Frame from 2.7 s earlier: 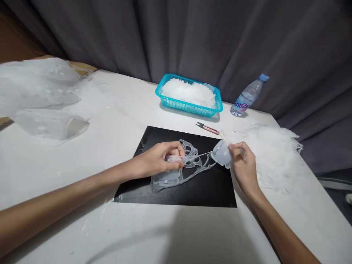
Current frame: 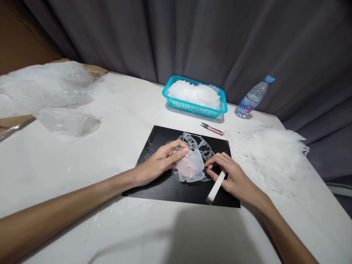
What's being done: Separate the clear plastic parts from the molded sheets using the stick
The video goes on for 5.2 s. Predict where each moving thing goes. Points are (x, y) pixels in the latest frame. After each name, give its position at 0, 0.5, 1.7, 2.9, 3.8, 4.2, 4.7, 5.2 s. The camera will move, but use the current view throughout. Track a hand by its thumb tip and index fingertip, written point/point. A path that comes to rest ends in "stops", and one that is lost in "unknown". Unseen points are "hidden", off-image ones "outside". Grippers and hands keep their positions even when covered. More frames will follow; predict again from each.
clear square plastic part: (190, 166) (188, 166) (187, 166) (183, 166) (182, 166) (182, 165) stops
flat white stick tool: (217, 186) (215, 199) (215, 194) (215, 192) (216, 197) (213, 200) (210, 208) (207, 210)
left hand: (191, 152)/(187, 156) (190, 150)/(187, 157) (175, 176)/(186, 175) (168, 195)/(185, 184) (169, 199)/(185, 184) (169, 198)/(184, 185) (168, 197)/(185, 185) (170, 180)/(168, 183)
right hand: (209, 170)/(206, 168) (200, 180)/(201, 172) (197, 169)/(195, 174) (189, 184)/(187, 185) (192, 184)/(191, 190) (189, 186)/(186, 189) (188, 184)/(185, 188) (186, 181)/(179, 172)

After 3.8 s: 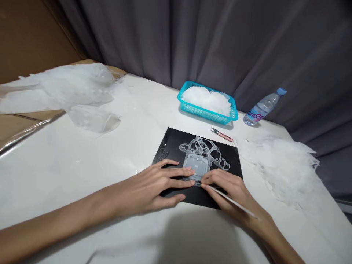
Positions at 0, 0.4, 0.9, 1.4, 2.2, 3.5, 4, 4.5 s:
clear square plastic part: (196, 167) (196, 166) (196, 166) (196, 164) (226, 152) (199, 179) (217, 165) (185, 174)
stringy clear molded sheet frame: (204, 152) (204, 152) (204, 152) (204, 152) (204, 158) (206, 157) (199, 160) (201, 154)
flat white stick tool: (229, 199) (227, 202) (223, 210) (220, 212) (264, 167) (195, 209) (229, 171) (207, 224)
left hand: (183, 197)/(198, 185) (183, 197)/(197, 186) (182, 195)/(199, 186) (186, 179)/(181, 182) (181, 176)/(176, 183) (196, 172)/(193, 179) (184, 172)/(180, 176) (196, 170)/(194, 166)
right hand: (205, 185)/(204, 191) (202, 187)/(200, 190) (200, 185)/(197, 188) (198, 181)/(192, 172) (243, 145)/(237, 150) (193, 179)/(197, 174) (225, 158)/(224, 163) (196, 188)/(190, 186)

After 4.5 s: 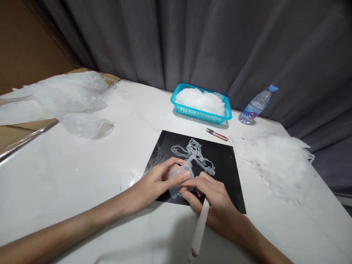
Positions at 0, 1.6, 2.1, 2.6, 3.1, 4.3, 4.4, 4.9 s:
clear square plastic part: (179, 177) (180, 179) (179, 176) (179, 178) (178, 179) (181, 188) stops
stringy clear molded sheet frame: (194, 156) (205, 153) (228, 152) (312, 145) hidden hidden hidden hidden
flat white stick tool: (201, 226) (222, 172) (247, 159) (311, 153) (286, 159) (217, 194) (216, 195) (213, 198)
left hand: (189, 172)/(189, 168) (187, 177)/(181, 175) (185, 174)/(180, 172) (185, 171)/(185, 172) (185, 171)/(184, 173) (194, 181)/(189, 186) (193, 180)/(187, 186) (192, 182)/(186, 189)
right hand: (189, 190)/(184, 189) (214, 157)/(219, 144) (237, 142)/(235, 144) (304, 143)/(311, 139) (285, 138)/(282, 138) (193, 180)/(191, 182) (193, 180)/(191, 182) (195, 182)/(194, 186)

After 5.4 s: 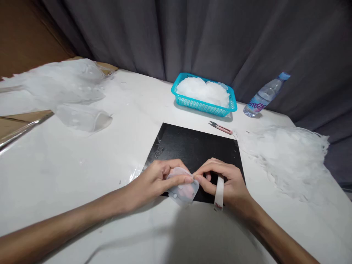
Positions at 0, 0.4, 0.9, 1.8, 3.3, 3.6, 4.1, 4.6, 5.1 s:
flat white stick tool: (219, 193) (218, 192) (214, 196) (215, 191) (217, 189) (214, 189) (212, 188) (217, 190) (210, 190)

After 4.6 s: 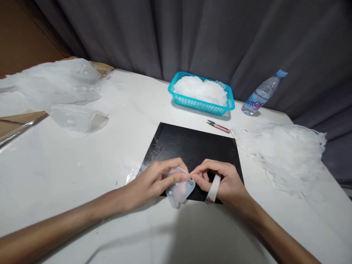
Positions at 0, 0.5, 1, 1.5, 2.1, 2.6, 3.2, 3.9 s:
clear square plastic part: (179, 186) (180, 186) (180, 186) (180, 186) (180, 186) (180, 185) (179, 180) (179, 178)
flat white stick tool: (213, 189) (207, 190) (214, 190) (211, 189) (216, 173) (211, 162) stops
pink thread snips: (219, 127) (219, 127) (219, 127) (219, 127) (219, 127) (219, 127) (222, 133) (221, 149)
left hand: (189, 175)/(185, 184) (189, 175)/(186, 184) (188, 174)/(185, 184) (189, 174)/(185, 184) (189, 174)/(184, 184) (190, 174)/(187, 179) (189, 171)/(184, 173) (186, 165)/(180, 167)
right hand: (192, 179)/(191, 181) (195, 182)/(193, 182) (192, 179)/(191, 181) (193, 181)/(193, 183) (205, 160)/(204, 164) (216, 149)/(214, 145) (226, 135)/(222, 137) (220, 149)/(213, 149)

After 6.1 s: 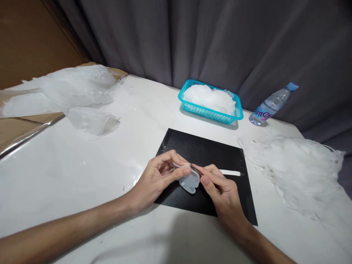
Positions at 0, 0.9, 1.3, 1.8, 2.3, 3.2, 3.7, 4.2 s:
clear square plastic part: (188, 177) (189, 178) (189, 177) (187, 178) (187, 169) (186, 160) stops
pink thread snips: (200, 169) (201, 169) (202, 169) (231, 144) (229, 135) stops
left hand: (190, 168)/(181, 172) (191, 170)/(182, 173) (191, 168)/(182, 172) (194, 164)/(188, 168) (181, 145)/(191, 152) (171, 135)/(188, 146) (171, 134)/(187, 146) (169, 132)/(186, 144)
right hand: (202, 177)/(191, 166) (203, 174)/(192, 166) (204, 174)/(193, 165) (228, 143)/(227, 140) (225, 134)/(226, 136) unknown

